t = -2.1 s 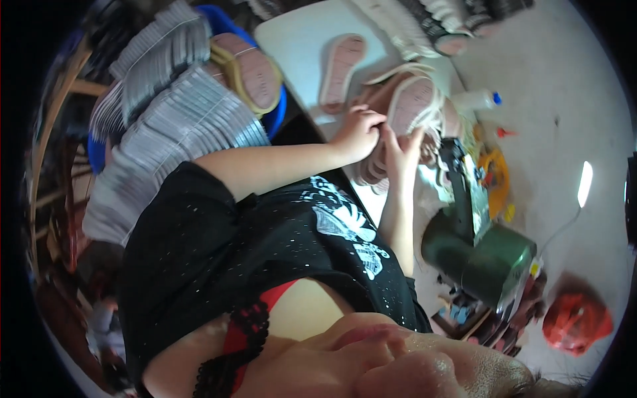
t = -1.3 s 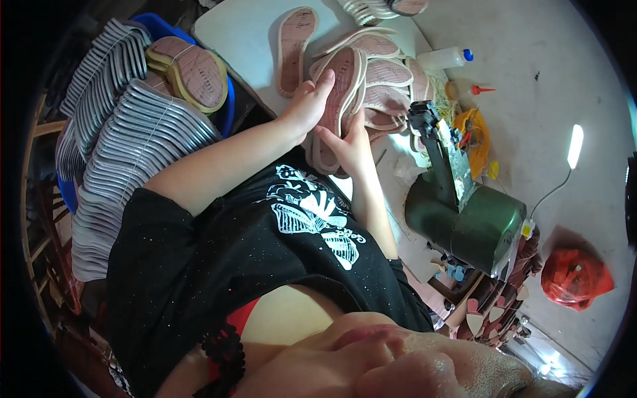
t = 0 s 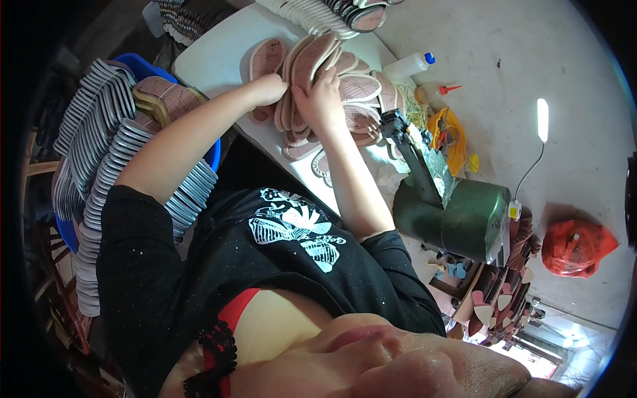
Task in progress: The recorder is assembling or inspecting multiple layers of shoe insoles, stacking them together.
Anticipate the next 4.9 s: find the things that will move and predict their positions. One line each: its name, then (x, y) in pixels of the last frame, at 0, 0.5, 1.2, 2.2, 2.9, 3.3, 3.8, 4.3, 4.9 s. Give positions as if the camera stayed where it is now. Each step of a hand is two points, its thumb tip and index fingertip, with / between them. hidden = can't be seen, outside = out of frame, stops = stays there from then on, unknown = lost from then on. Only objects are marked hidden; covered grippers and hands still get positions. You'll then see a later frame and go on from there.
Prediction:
stack of pink insoles with cream edges: (312, 72) (306, 74) (293, 77) (278, 78) (278, 76) (276, 74) (270, 68) (265, 61) (272, 71)
single pink insole: (265, 68) (267, 67) (280, 81) hidden hidden hidden hidden hidden hidden
small bunch of pink insoles: (356, 90) (356, 90) (356, 90) (334, 89) (326, 79) (321, 73) (328, 70) (306, 74) (304, 99)
left hand: (284, 86)/(281, 93) (264, 86)/(268, 85) (290, 59)/(278, 69) (289, 82)/(266, 42) stops
right hand: (295, 90)/(334, 71) (285, 107)/(328, 63) (272, 102)/(316, 67) (317, 106)/(333, 106) (320, 66)/(356, 75) (317, 59)/(345, 65) (319, 55)/(339, 63) (280, 90)/(321, 78) (281, 108)/(315, 90)

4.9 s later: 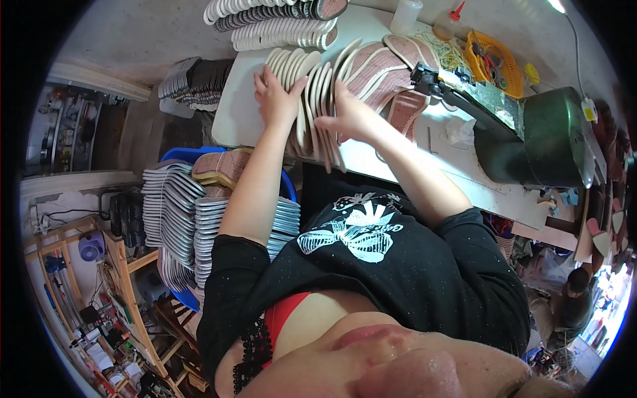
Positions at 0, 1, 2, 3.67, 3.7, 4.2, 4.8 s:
stack of pink insoles with cream edges: (293, 98) (303, 105) (313, 116) (314, 113) (316, 113) (313, 111) (301, 110)
small bunch of pink insoles: hidden (407, 108) (408, 130) (418, 103) (416, 106) (389, 108) (369, 144)
left hand: (309, 81)/(266, 69) (331, 98)/(280, 70) (333, 103)/(283, 68) (332, 104)/(286, 69) (332, 104)/(286, 68) (330, 101)/(285, 66) (318, 95)/(273, 65)
right hand: (318, 124)/(339, 90) (322, 56)/(339, 39) (405, 99)/(424, 99) (435, 115)/(432, 114) (429, 122)/(427, 122) (377, 123)/(384, 115) (396, 185)/(397, 161)

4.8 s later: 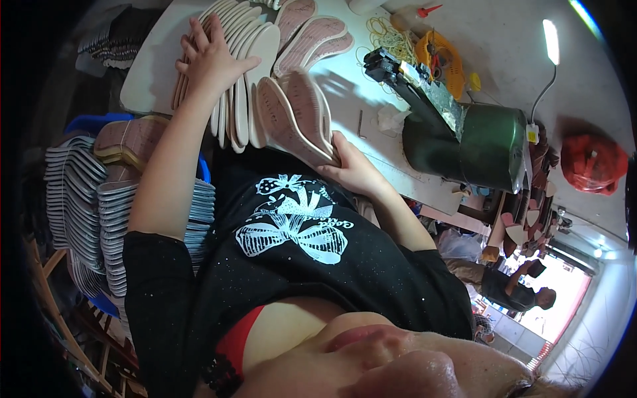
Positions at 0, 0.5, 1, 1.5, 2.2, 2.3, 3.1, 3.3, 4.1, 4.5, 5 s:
stack of pink insoles with cream edges: (229, 72) (231, 70) (239, 76) (248, 82) (256, 79) (253, 83) hidden hidden (270, 91) (270, 91) (257, 81)
small bunch of pink insoles: (297, 119) (309, 49) (307, 53) (290, 96) hidden hidden hidden hidden hidden hidden hidden
single pink insole: (294, 17) (294, 17) (294, 17) (294, 17) (294, 17) (296, 14) (300, 22) (348, 17) (283, 96) (281, 94) hidden
right hand: (322, 167)/(325, 141) (296, 62)/(304, 55) (294, 76)/(329, 44) (258, 114)/(311, 60) (319, 9)/(325, 13) (318, 11)/(314, 23) (322, 3)/(331, 1) (341, 20)/(372, 11) (289, 76)/(306, 70) (328, 110)/(349, 103) (292, 110)/(319, 93)

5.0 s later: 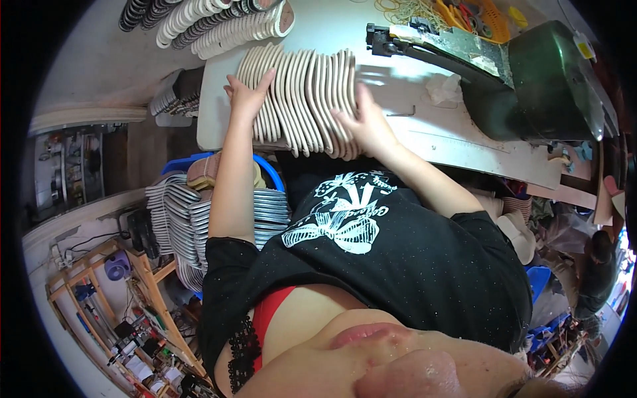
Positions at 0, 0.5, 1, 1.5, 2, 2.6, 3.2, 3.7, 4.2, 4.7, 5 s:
stack of pink insoles with cream edges: (299, 99) (282, 93) (298, 85) (320, 114) (327, 125) (334, 126) (332, 126) stops
rubber band: hidden hidden hidden hidden hidden hidden (400, 103) (441, 94) (407, 106) (389, 91) (378, 83)
left hand: (275, 74)/(226, 80) (253, 85)/(235, 102) (263, 105)/(281, 116) (305, 177)/(312, 198) (314, 79)/(308, 69) (336, 97)/(318, 73) (341, 94)/(318, 78) (345, 93)/(315, 81) (343, 88)/(322, 72) (336, 71)/(343, 69) (340, 67)/(349, 70)
right hand: (333, 114)/(359, 89) (292, 79)/(323, 61) (281, 39)/(306, 37) (289, 82)/(307, 75) (309, 91)/(310, 78) (430, 130)/(434, 122) (408, 102)/(408, 101) (430, 111)/(425, 106) (412, 96)/(403, 81) (379, 49)/(373, 47) (398, 44)/(382, 41)

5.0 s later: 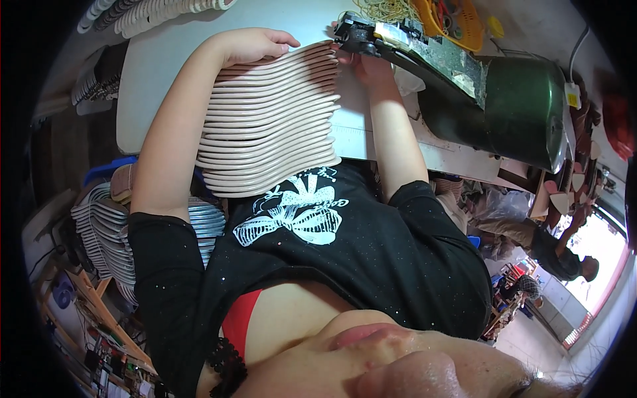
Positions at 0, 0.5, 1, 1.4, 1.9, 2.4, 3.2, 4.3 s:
stack of pink insoles with cream edges: (269, 119) (268, 124) (270, 125) (270, 129) (262, 138) (248, 132) (259, 118) (260, 109)
rubber band: (330, 71) (312, 55) (310, 68) (302, 72) (295, 114) (271, 103) (260, 111) (285, 96)
left hand: (290, 50)/(298, 53) (302, 51)/(318, 41) (313, 51)/(295, 58) (293, 83)/(253, 74) (262, 81)/(225, 100) (235, 88)/(224, 83) (199, 111)/(203, 115) (238, 102)/(210, 101)
right hand: (361, 29)/(342, 23) (309, 61)/(309, 47) (305, 79)/(311, 53) (310, 89)/(320, 48) (327, 150)/(328, 118) (303, 118)/(324, 100) (323, 122)/(332, 101) (326, 95)/(323, 80)

